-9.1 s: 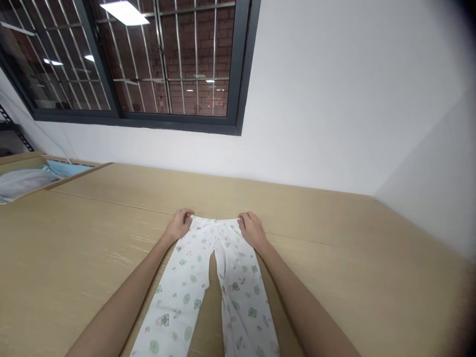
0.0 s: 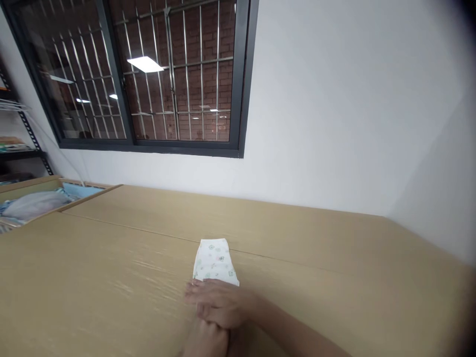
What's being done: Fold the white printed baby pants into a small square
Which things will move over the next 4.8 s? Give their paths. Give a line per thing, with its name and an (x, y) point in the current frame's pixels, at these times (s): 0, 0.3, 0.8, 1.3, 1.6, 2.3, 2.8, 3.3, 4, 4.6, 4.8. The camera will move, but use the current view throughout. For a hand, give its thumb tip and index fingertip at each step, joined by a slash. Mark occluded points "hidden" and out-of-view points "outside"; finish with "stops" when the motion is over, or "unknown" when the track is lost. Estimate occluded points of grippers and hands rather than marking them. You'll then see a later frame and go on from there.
white printed baby pants: (214, 268) (211, 270) (212, 274) (213, 269) (214, 264) (215, 279) (216, 278) (215, 280) (217, 277) (218, 272) (221, 279)
left hand: (227, 333)/(227, 321) (228, 329)/(223, 303) (220, 315)/(222, 299) (197, 295)/(202, 300) (198, 282)/(204, 283) (200, 284)/(203, 265) (205, 282)/(206, 263) (220, 303)/(216, 267) (216, 303)/(210, 267) (207, 277)/(210, 271) (211, 283)/(209, 268)
right hand: (196, 315)/(180, 302) (202, 291)/(192, 271) (211, 257)/(206, 240) (222, 313)/(218, 283) (229, 292)/(221, 278) (228, 261)/(230, 265) (227, 263)/(223, 256) (222, 277)/(215, 258) (225, 293)/(221, 262) (231, 264)/(228, 261) (231, 256)/(233, 252)

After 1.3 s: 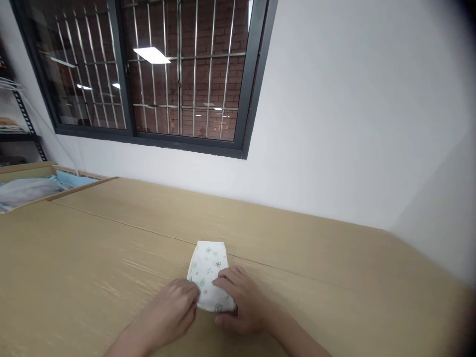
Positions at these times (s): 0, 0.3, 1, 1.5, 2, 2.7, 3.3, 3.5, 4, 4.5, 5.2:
white printed baby pants: (209, 275) (211, 270) (211, 287) (212, 286) (210, 287) (213, 283) (215, 280) (217, 287) (216, 293) (217, 280) (215, 292)
left hand: (191, 303)/(195, 309) (193, 289)/(199, 290) (194, 292)/(199, 270) (200, 289)/(203, 269) (214, 312)/(212, 274) (210, 312)/(206, 273) (203, 285)/(206, 278) (207, 292)/(205, 274) (207, 307)/(207, 297) outside/(233, 354) (210, 310)/(216, 300)
right hand: (216, 325)/(214, 290) (225, 301)/(217, 286) (226, 267)/(227, 272) (225, 270)/(221, 262) (218, 285)/(212, 263) (221, 303)/(218, 268) (229, 271)/(226, 267) (230, 263)/(231, 258) (226, 271)/(225, 252) (206, 331)/(190, 304) (227, 276)/(225, 254)

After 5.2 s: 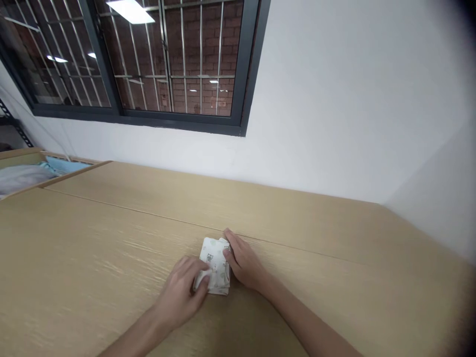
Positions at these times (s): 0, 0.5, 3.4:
white printed baby pants: (215, 266) (215, 267) (195, 327)
left hand: (209, 282)/(215, 273) (201, 263)/(194, 274) (119, 274)/(103, 263)
right hand: (226, 251)/(224, 232) (227, 252)/(223, 241) (247, 258)/(243, 261)

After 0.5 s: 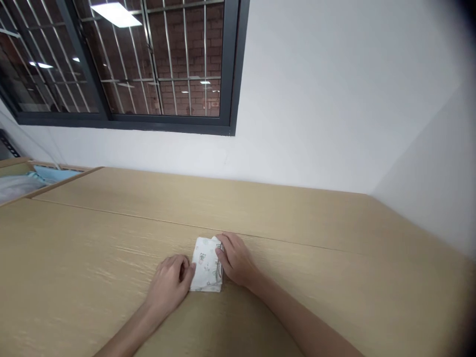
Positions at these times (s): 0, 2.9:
white printed baby pants: (207, 265) (181, 322)
left hand: (193, 262)/(187, 274) (106, 277)/(90, 268)
right hand: (219, 250)/(215, 239) (230, 252)/(228, 256)

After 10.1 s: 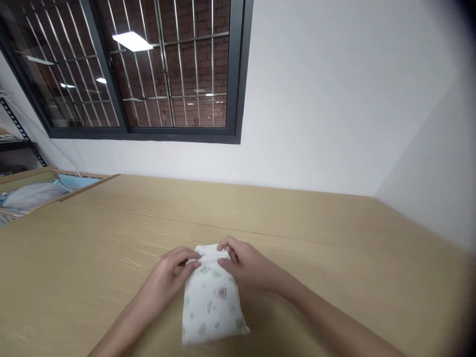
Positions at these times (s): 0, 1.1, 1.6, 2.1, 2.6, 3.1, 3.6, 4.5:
white printed baby pants: (212, 297) (208, 277) (209, 287) (211, 288) (211, 270) (210, 260) stops
right hand: (223, 261)/(220, 255) (195, 312)/(181, 286) (202, 263)/(193, 245) (209, 256)/(202, 245) (231, 310)/(219, 293) (221, 244)/(222, 250) (223, 241)/(220, 242) (221, 268)/(218, 243)

